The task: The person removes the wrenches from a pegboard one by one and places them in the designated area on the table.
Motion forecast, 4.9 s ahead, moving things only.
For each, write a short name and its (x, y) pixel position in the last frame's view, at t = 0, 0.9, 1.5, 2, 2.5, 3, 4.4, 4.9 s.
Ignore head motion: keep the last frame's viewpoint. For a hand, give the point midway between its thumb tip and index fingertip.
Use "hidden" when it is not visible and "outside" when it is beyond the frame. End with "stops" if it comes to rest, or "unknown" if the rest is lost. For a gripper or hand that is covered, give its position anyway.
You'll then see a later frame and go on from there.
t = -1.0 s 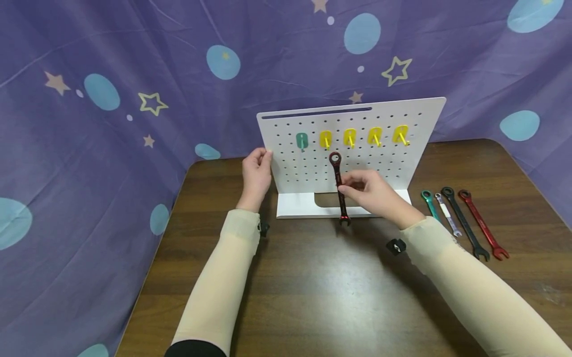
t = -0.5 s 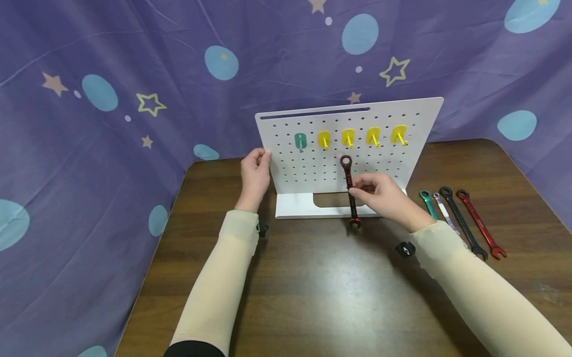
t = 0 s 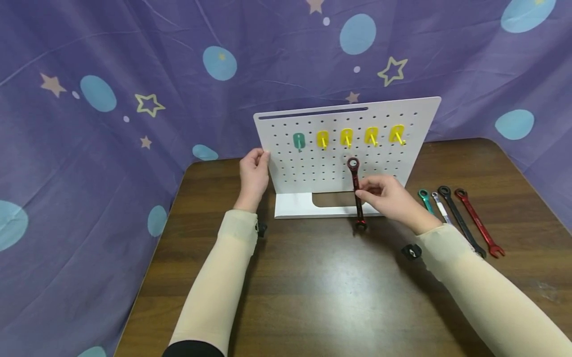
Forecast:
red combination wrench: (357, 195) (379, 198) (395, 197) (406, 195) (421, 197) (436, 200) (493, 214) (510, 227)
right hand: (349, 193) (371, 195) (387, 194) (399, 193) (414, 195) (429, 197) (484, 205) (500, 217)

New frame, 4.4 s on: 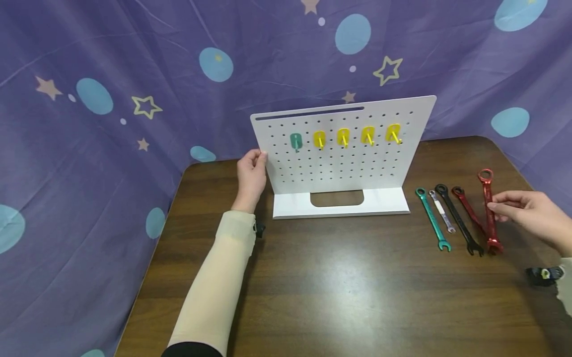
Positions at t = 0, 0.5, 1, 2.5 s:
red combination wrench: (490, 211) (507, 224) (502, 222) (494, 222)
right hand: (481, 202) (497, 214) (489, 214) (488, 215)

